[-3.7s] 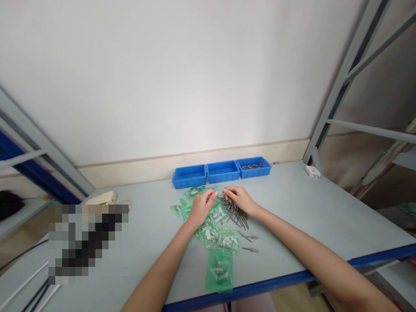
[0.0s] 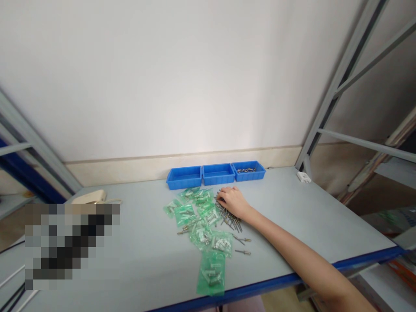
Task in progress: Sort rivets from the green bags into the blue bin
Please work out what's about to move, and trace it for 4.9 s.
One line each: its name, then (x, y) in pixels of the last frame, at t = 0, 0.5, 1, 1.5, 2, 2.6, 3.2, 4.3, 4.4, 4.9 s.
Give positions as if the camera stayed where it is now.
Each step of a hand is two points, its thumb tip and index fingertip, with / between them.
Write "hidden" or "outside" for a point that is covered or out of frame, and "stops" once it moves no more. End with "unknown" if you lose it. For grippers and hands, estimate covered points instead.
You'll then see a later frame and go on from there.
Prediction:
right hand: (220, 201)/(219, 202) (225, 188)/(222, 186) (226, 184)/(227, 185) (221, 188)/(221, 190) (220, 190)/(224, 197) (220, 191)/(221, 199) (219, 192)/(220, 196) (227, 200)/(224, 200) (229, 201)/(226, 200) (232, 202)/(229, 202)

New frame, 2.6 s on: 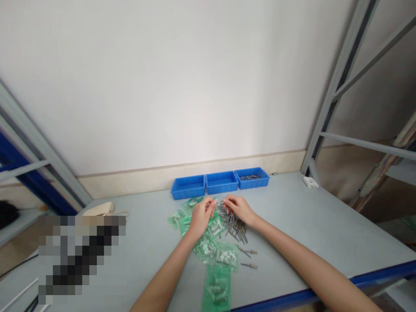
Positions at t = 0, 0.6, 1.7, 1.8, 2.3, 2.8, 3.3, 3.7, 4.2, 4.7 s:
metal rivet: hidden hidden hidden hidden (234, 209) (223, 202) stops
left hand: (217, 201)/(215, 208) (217, 201)/(216, 208) (215, 199)/(216, 214) (216, 200)/(216, 214) (218, 202)/(218, 217) (222, 207)/(220, 217) (222, 205)/(221, 207) (220, 204)/(221, 212) (218, 202)/(219, 208) (218, 202)/(218, 210)
right hand: (223, 200)/(225, 208) (222, 201)/(224, 205) (231, 209)/(228, 209) (234, 210)/(231, 209) (237, 211)/(234, 211) (224, 203)/(221, 199) (222, 201)/(229, 201) (223, 200)/(224, 204) stops

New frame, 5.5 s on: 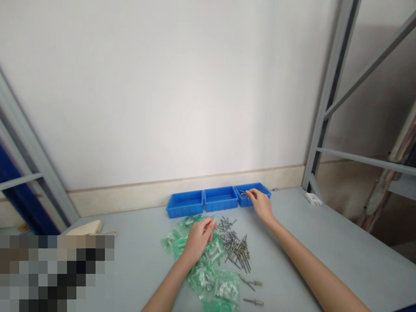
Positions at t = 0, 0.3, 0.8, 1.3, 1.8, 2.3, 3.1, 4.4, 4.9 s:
small white sleeve: (214, 221) (214, 222) (213, 220) (214, 222) (215, 224) (220, 228) (215, 224) stops
metal rivet: hidden hidden hidden (242, 241) (237, 222) (226, 221) (222, 221) (254, 195) hidden
left hand: (217, 219)/(217, 232) (217, 221)/(217, 232) (215, 220)/(216, 232) (216, 221)/(216, 233) (217, 222)/(218, 233) (222, 227)/(221, 237) (218, 221)/(216, 236) stops
right hand: (246, 193)/(246, 196) (249, 200)/(246, 197) (244, 215)/(241, 211) (244, 247)/(243, 245) (241, 228)/(240, 231) (227, 219)/(229, 223) (224, 221)/(228, 230) (254, 193)/(256, 196) (241, 251)/(239, 249)

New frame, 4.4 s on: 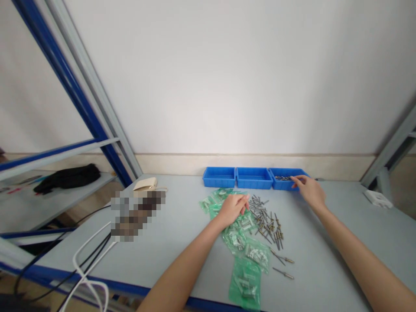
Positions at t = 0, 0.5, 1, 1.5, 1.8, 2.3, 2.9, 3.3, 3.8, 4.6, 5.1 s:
small white sleeve: (247, 197) (246, 198) (248, 198) (250, 198) (250, 199) (254, 203) (250, 198) (250, 198) (247, 194) (247, 195) (250, 199)
metal rivet: hidden hidden hidden hidden (268, 223) (259, 202) (256, 197) (257, 197) (294, 176) hidden hidden
metal rivet: hidden hidden hidden hidden hidden hidden hidden hidden hidden (270, 211) (257, 197)
left hand: (248, 196)/(248, 211) (250, 196)/(248, 211) (251, 197)/(248, 211) (253, 197)/(249, 212) (253, 198)/(249, 212) (257, 204)/(253, 211) (253, 197)/(249, 206) (253, 197)/(249, 207) (250, 194)/(248, 207) (251, 195)/(249, 208) (254, 199)/(252, 206)
right hand: (291, 176)/(292, 180) (270, 226)/(268, 224) (265, 214)/(265, 213) (270, 221)/(265, 217) (270, 226)/(268, 224) (260, 203)/(261, 206) (258, 196)/(261, 204) (259, 197)/(261, 205) (298, 172)/(294, 180) (271, 212)/(272, 210) (259, 197)/(261, 198)

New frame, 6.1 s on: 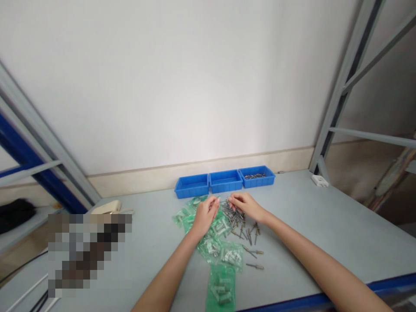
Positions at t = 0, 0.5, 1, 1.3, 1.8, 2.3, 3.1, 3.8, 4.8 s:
metal rivet: (226, 200) (228, 201) (263, 175) hidden hidden hidden hidden hidden hidden
metal rivet: hidden hidden hidden hidden (241, 212) (244, 196) (227, 201) stops
right hand: (227, 198)/(231, 208) (228, 202)/(231, 212) (263, 168)/(260, 176) (248, 205)/(245, 200) (242, 214)/(242, 213) (247, 200)/(245, 204) (229, 198)/(229, 200) (227, 199)/(230, 205) (227, 201)/(230, 207)

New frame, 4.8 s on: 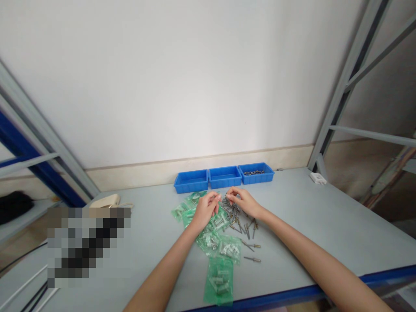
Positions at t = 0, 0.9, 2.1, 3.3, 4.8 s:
metal rivet: hidden (245, 210) (229, 196) (228, 197) hidden
right hand: (226, 196)/(229, 202) (244, 208)/(252, 207) (230, 194)/(232, 201) (229, 197)/(232, 206) (250, 179)/(248, 183)

